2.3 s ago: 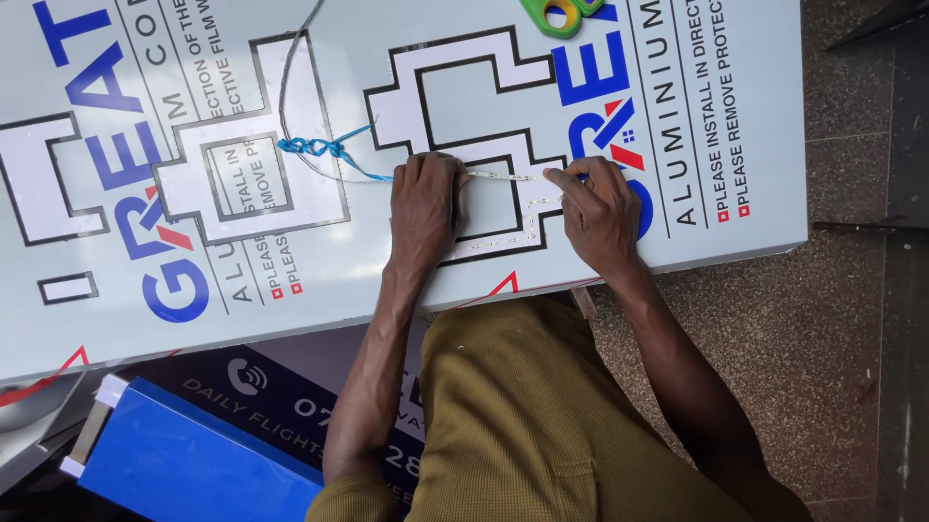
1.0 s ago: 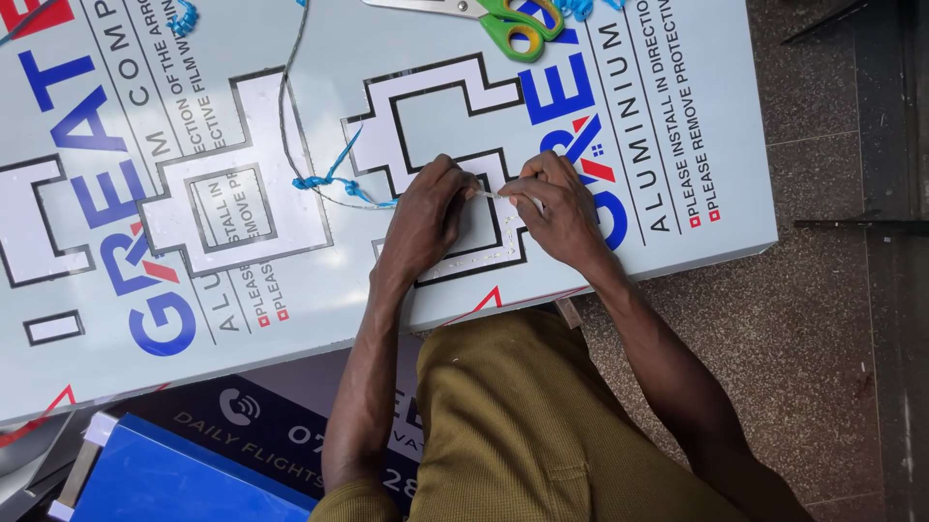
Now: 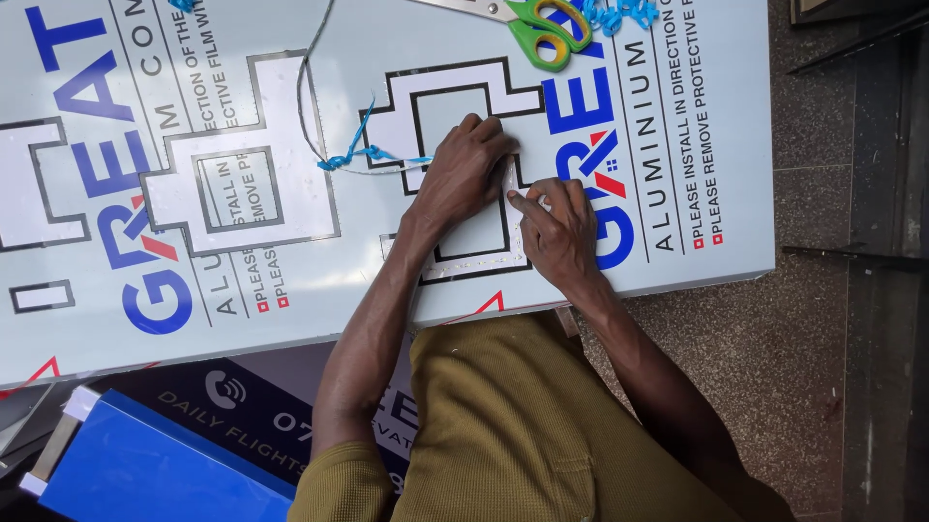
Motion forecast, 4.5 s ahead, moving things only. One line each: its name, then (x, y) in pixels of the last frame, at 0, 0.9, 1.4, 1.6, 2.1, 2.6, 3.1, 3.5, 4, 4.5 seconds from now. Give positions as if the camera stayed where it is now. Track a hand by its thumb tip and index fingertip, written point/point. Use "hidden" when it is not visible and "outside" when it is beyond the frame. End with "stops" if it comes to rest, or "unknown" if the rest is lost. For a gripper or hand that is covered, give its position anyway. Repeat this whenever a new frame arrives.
white LED strip with blue backing: (501, 162) (493, 160) (491, 164) (492, 164) (493, 164) (491, 166) (490, 166) (484, 169) (471, 170) (464, 174)
left hand: (507, 159)/(511, 158) (487, 150)/(488, 150) (486, 159)/(486, 162) (483, 157)/(484, 160) (482, 158)/(484, 161) (481, 156)/(486, 158) (477, 163)/(483, 164) (473, 176)/(472, 178) (455, 177)/(457, 180) (436, 181)/(443, 179)
right hand: (530, 205)/(509, 201) (499, 171)/(501, 158) (501, 167)/(496, 155) (514, 173)/(513, 146) (500, 167)/(505, 167) (492, 175)/(506, 172) (501, 170)/(505, 167) (504, 170)/(498, 176) (521, 170)/(496, 171) (515, 169)/(504, 168)

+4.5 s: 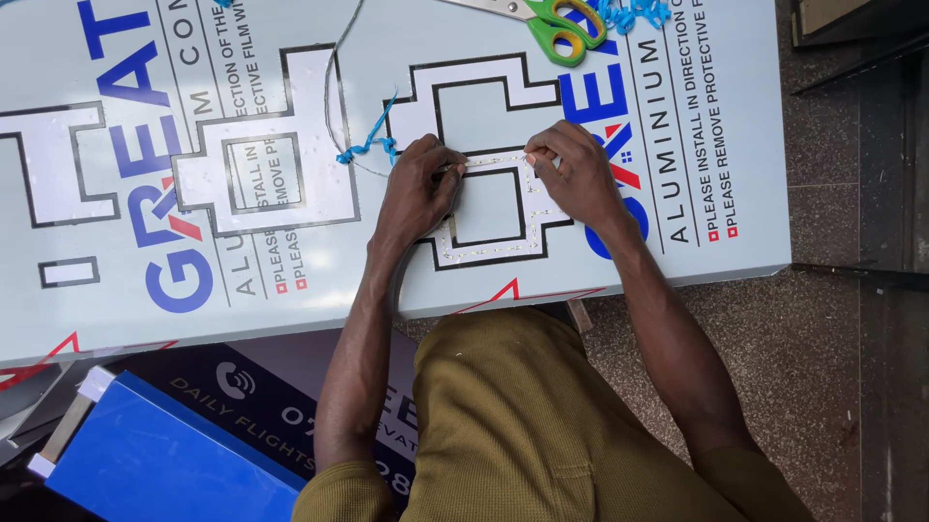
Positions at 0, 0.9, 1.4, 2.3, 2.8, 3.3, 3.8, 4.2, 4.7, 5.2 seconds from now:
white LED strip with blue backing: (486, 160) (442, 168) (424, 172) (368, 164) (393, 170) (430, 161) (434, 164) (435, 160) (436, 155) (430, 148)
left hand: (460, 164)/(465, 164) (409, 170)/(412, 173) (406, 173)/(406, 172) (273, 136)/(267, 140) (303, 138)/(273, 93) (444, 178)/(433, 182) (442, 181)/(439, 181) (441, 179)/(437, 181) (441, 169)/(434, 180) (435, 165)/(421, 139)
right hand: (536, 156)/(525, 154) (537, 162)/(504, 163) (491, 184)/(460, 177) (438, 173)/(430, 171) (428, 177)/(423, 171) (438, 170)/(431, 162) (435, 168)/(439, 166) (438, 166)/(443, 166) (438, 154)/(440, 151) (431, 148)/(432, 141)

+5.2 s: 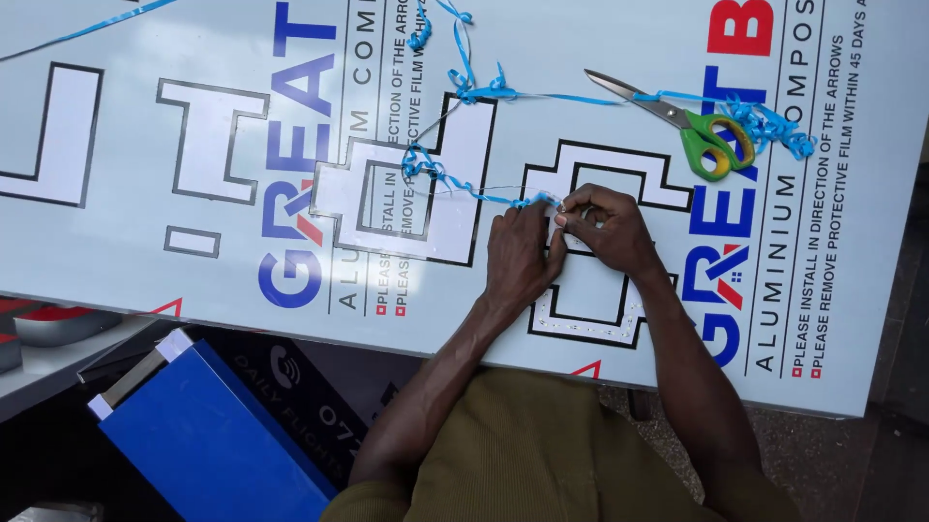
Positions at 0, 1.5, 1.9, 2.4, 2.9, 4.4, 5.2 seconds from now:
white LED strip with blue backing: (557, 215) (559, 216) (558, 208) (563, 196) (564, 185) (566, 162) (572, 188)
left hand: (557, 232)/(551, 204) (555, 244)/(555, 212) (545, 271)/(559, 238) (540, 211)/(551, 179) (555, 195)/(574, 162) outside (557, 196)/(585, 156)
right hand: (559, 215)/(561, 209) (561, 209)/(565, 210) (556, 209)/(564, 210) (559, 207)/(569, 184) (568, 207)/(564, 198) (605, 160)/(605, 133) (566, 199)/(569, 198)

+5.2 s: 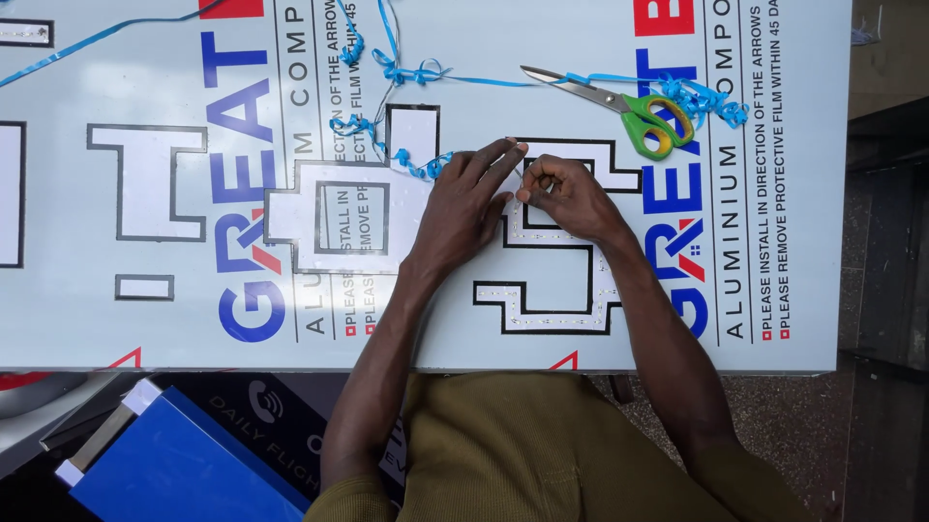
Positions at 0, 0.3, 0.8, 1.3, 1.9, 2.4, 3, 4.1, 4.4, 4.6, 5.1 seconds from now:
white LED strip with blue backing: (520, 181) (514, 184) (500, 191) (499, 201) (490, 201) (488, 201) (478, 205) (493, 186) (491, 182) (492, 179) (497, 163)
left hand: (505, 191)/(525, 149) (502, 176)/(508, 174) (488, 185)/(489, 189) (476, 201)/(483, 203) (474, 200)/(474, 200) (474, 200)/(471, 201) (470, 212)/(472, 207) (487, 185)/(489, 187) (491, 184)/(494, 183) (491, 183)/(496, 180) (503, 164)/(516, 138)
right hand: (516, 193)/(519, 192) (527, 191)/(536, 148) (516, 201)/(507, 196) (521, 201)/(515, 204) (533, 207)/(510, 205) (537, 216)/(503, 206) (525, 217)/(495, 205) (524, 212)/(499, 207) (520, 214)/(494, 206) (520, 215)/(492, 207) (515, 216)/(491, 199)

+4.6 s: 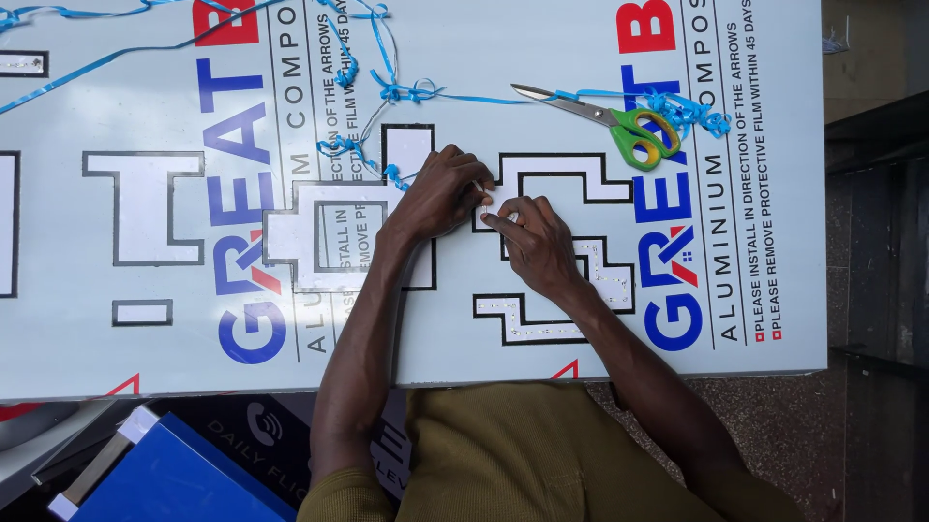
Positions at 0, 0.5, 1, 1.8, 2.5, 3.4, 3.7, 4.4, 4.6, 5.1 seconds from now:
white LED strip with blue backing: (483, 194) (487, 179) (471, 171) (497, 177) (488, 193) (489, 192) (490, 193) (522, 195) (519, 187) (513, 188)
left hand: (482, 198)/(487, 195) (493, 179)/(505, 154) (480, 155)/(483, 115) (483, 193)/(479, 197) (481, 204)/(476, 146) (478, 198)/(483, 202) (470, 203)/(480, 207) (499, 201)/(512, 199) stops
right hand: (512, 228)/(484, 221) (507, 229)/(483, 214) (475, 182)/(465, 159) (658, 82)/(679, 54) (500, 178)/(490, 181) (506, 194)/(505, 201) (524, 200)/(514, 206) (533, 200)/(529, 194) (525, 189)/(526, 183) (518, 187)/(521, 183)

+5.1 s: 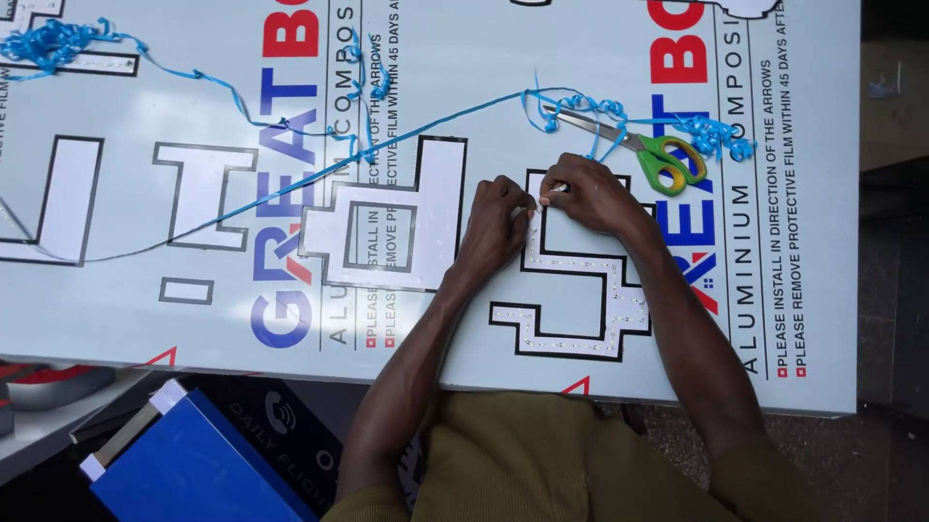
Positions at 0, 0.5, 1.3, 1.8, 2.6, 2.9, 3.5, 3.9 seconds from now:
white LED strip with blue backing: (540, 203) (537, 197) (536, 191) (587, 163) (542, 174) (548, 174) (541, 169) (547, 175)
left hand: (527, 212)/(533, 211) (528, 214)/(534, 214) (523, 233)/(536, 216) (547, 186)/(542, 192) (541, 178)/(539, 177) (546, 181)/(535, 180) (541, 180)/(540, 156) (537, 181)/(540, 181)
right hand: (545, 202)/(548, 198) (539, 194)/(544, 193) (539, 187)/(541, 187) (657, 112)/(657, 110) (555, 177)/(540, 165) (566, 163)/(562, 157) (566, 179)/(543, 157) (577, 176)/(559, 180)

